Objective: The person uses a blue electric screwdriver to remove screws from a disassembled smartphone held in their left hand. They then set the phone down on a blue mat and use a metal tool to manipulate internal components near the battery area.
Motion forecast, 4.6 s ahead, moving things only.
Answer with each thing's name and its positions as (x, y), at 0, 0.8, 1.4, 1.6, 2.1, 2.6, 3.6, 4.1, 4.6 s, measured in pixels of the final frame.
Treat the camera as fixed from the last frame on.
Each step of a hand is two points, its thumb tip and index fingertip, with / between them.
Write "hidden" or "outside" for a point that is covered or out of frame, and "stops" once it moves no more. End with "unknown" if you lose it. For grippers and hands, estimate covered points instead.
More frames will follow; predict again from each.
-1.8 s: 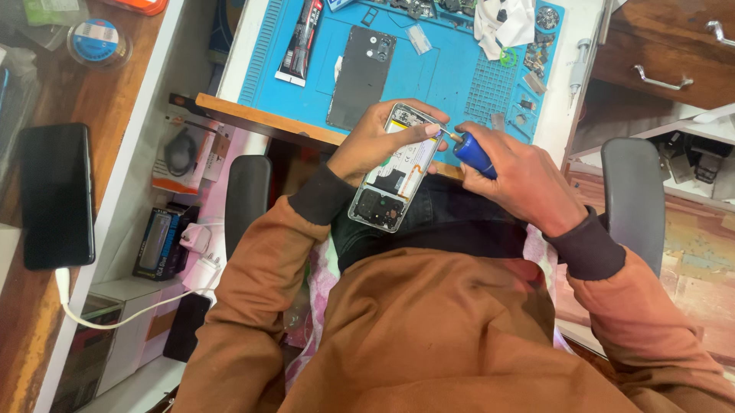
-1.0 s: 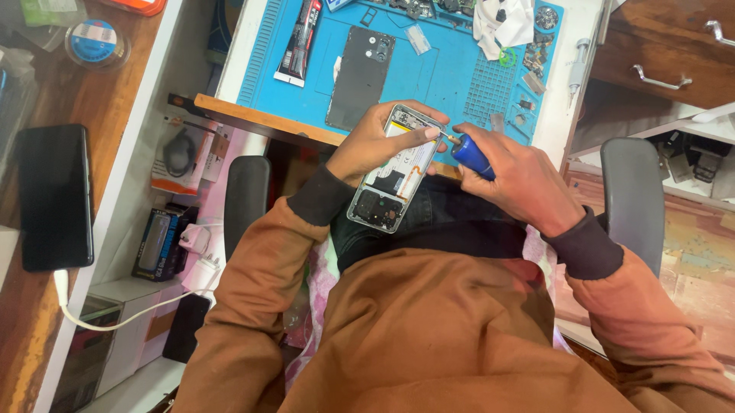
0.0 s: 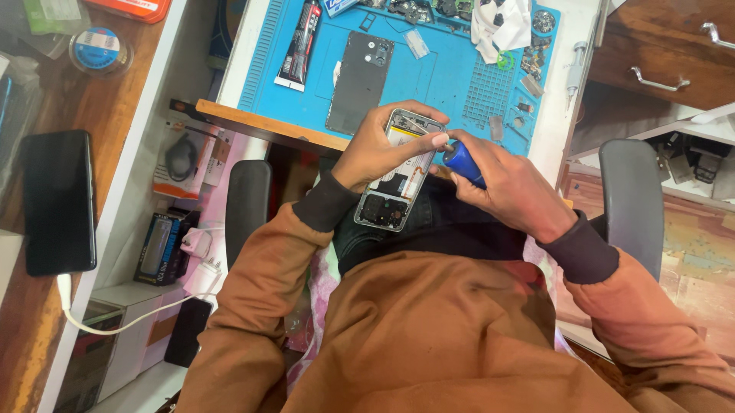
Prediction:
disassembled smartphone: (400, 171) (401, 170) (398, 174) (397, 173) (398, 174) (397, 172) (399, 174) (392, 178) (388, 181)
left hand: (442, 140)/(444, 122) (446, 158)/(441, 116) (438, 149)/(444, 129) (435, 140)/(441, 124) (434, 143)/(442, 127) (434, 137)/(442, 125) (435, 141)/(450, 129) (435, 142)/(456, 130) (431, 145)/(448, 142)

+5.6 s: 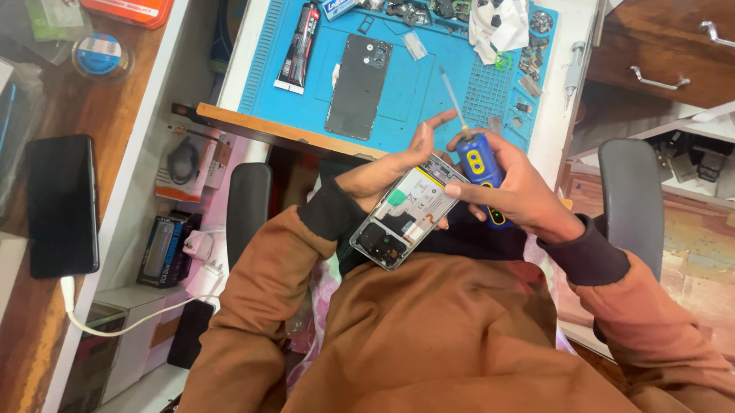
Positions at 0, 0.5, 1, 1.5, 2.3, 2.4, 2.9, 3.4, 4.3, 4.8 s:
disassembled smartphone: (409, 212) (425, 115) (384, 115) (380, 116) (380, 115) (380, 115) (379, 116) (378, 116) (371, 110) (370, 110)
blue electric screwdriver: (482, 174) (499, 161) (476, 161) (465, 165) stops
left hand: (426, 124)/(459, 114) (458, 167)/(433, 69) (421, 124)/(416, 85) (416, 124)/(407, 90) (416, 124)/(406, 89) (416, 123)/(408, 89) (417, 120)/(405, 88) (414, 121)/(400, 87) (411, 121)/(394, 79) (411, 120)/(391, 80)
right hand: (449, 193)/(451, 152) (473, 149)/(475, 120) (467, 181)/(461, 133) (452, 183)/(449, 142) (454, 182)/(448, 141) (453, 182)/(448, 140) (450, 181)/(449, 142) (453, 180)/(451, 142) (452, 181)/(452, 146) (452, 182)/(446, 138)

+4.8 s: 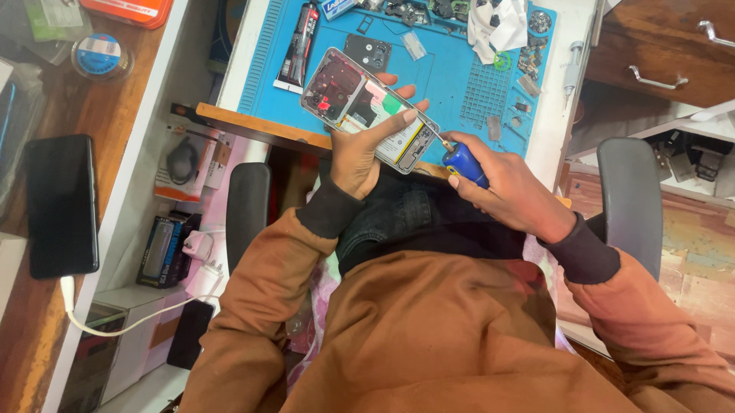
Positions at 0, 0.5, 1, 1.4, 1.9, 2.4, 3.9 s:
left hand: (411, 120)/(391, 79) (412, 121)/(395, 80) (410, 120)/(391, 81) (405, 118)/(383, 80) (403, 116)/(380, 73) (414, 126)/(402, 87) (412, 117)/(407, 94)

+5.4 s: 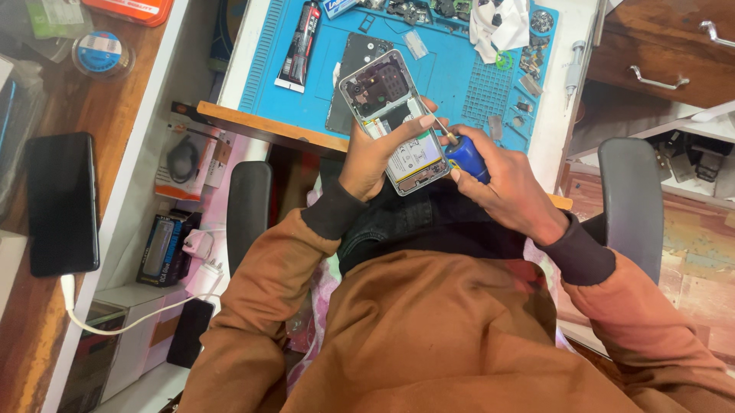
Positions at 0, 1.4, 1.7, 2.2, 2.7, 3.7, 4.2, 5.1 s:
disassembled smartphone: (395, 123) (401, 127) (400, 127) (414, 71) (372, 68) stops
blue electric screwdriver: (467, 158) (473, 155) (533, 132) (542, 132) (521, 138) (512, 142) (501, 148) (510, 111)
left hand: (427, 123)/(424, 102) (434, 126)/(431, 99) (423, 120)/(388, 83) (435, 63)/(400, 14) (373, 50)/(354, 21) (376, 57)/(352, 28) stops
right hand: (451, 173)/(452, 130) (457, 169)/(460, 126) (516, 119)/(528, 75) (512, 119)/(523, 95) (510, 157)/(513, 128) (500, 156)/(508, 134) (491, 158)/(502, 129) (487, 125)/(506, 101)

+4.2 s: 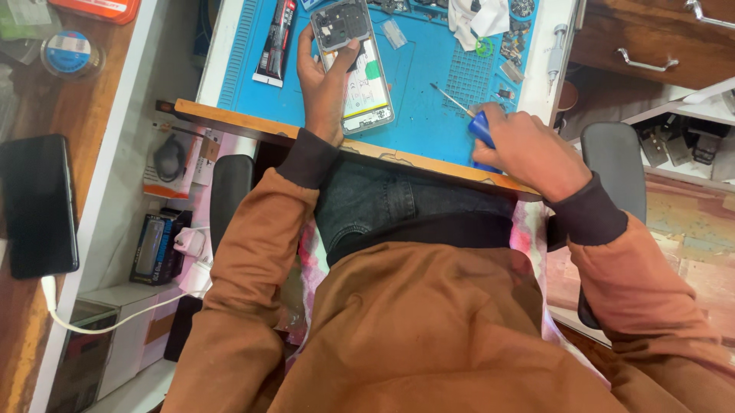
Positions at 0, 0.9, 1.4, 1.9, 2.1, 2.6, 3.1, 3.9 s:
disassembled smartphone: (353, 67) (354, 64) (351, 62) (354, 64) (352, 63) (352, 64) (340, 62) (306, 54)
blue electric screwdriver: (486, 135) (493, 97) (485, 50) (559, 70) (559, 72) (566, 84) (457, 72) (428, 92)
left hand: (354, 47)/(328, 18) (356, 47)/(331, 17) (345, 44)/(324, 20) (350, 46)/(327, 22) (347, 44)/(324, 19) (346, 45)/(324, 21) (334, 39)/(326, 26) (290, 27)/(287, 21)
right hand: (475, 145)/(486, 116) (471, 113)/(488, 88) (465, 60)/(471, 53) (523, 64)/(524, 62) (519, 75)/(524, 67) (530, 95)/(521, 66) (439, 82)/(448, 62) (422, 104)/(423, 80)

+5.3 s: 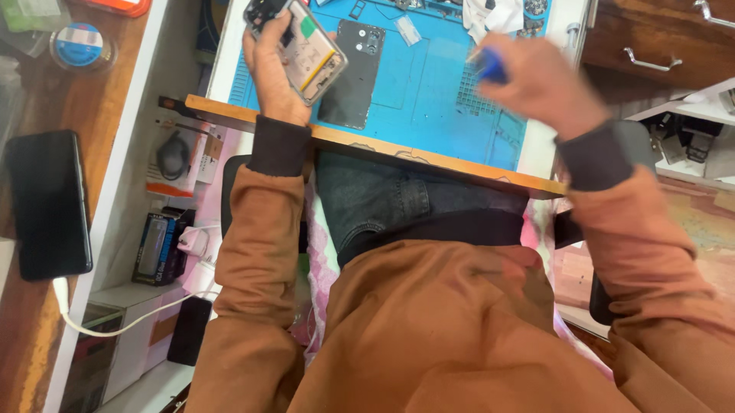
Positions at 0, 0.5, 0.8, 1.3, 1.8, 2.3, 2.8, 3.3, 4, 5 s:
disassembled smartphone: (297, 44) (421, 77) (424, 76) (429, 86) (422, 86) stops
blue electric screwdriver: (491, 65) (715, 23) (673, 36) (516, 127) (463, 170) (435, 188) (431, 195) (429, 196) (440, 196) (555, 181)
left hand: (280, 18)/(276, 8) (426, 101)/(393, 14) (431, 102)/(409, 31) (430, 104)/(423, 67) (437, 78)/(460, 79) (408, 96)/(423, 106) (397, 105)/(413, 111) (383, 99)/(402, 104) (340, 64)/(358, 73) (655, 94)/(633, 100)
right hand: (479, 87)/(484, 60) (675, 39)/(716, 27) (645, 25)/(690, 8) (524, 54)/(501, 82) (455, 112)/(442, 134) (426, 139)/(410, 155) (422, 154)/(405, 169) (416, 155)/(405, 173) (429, 149)/(414, 172) (580, 110)/(549, 131)

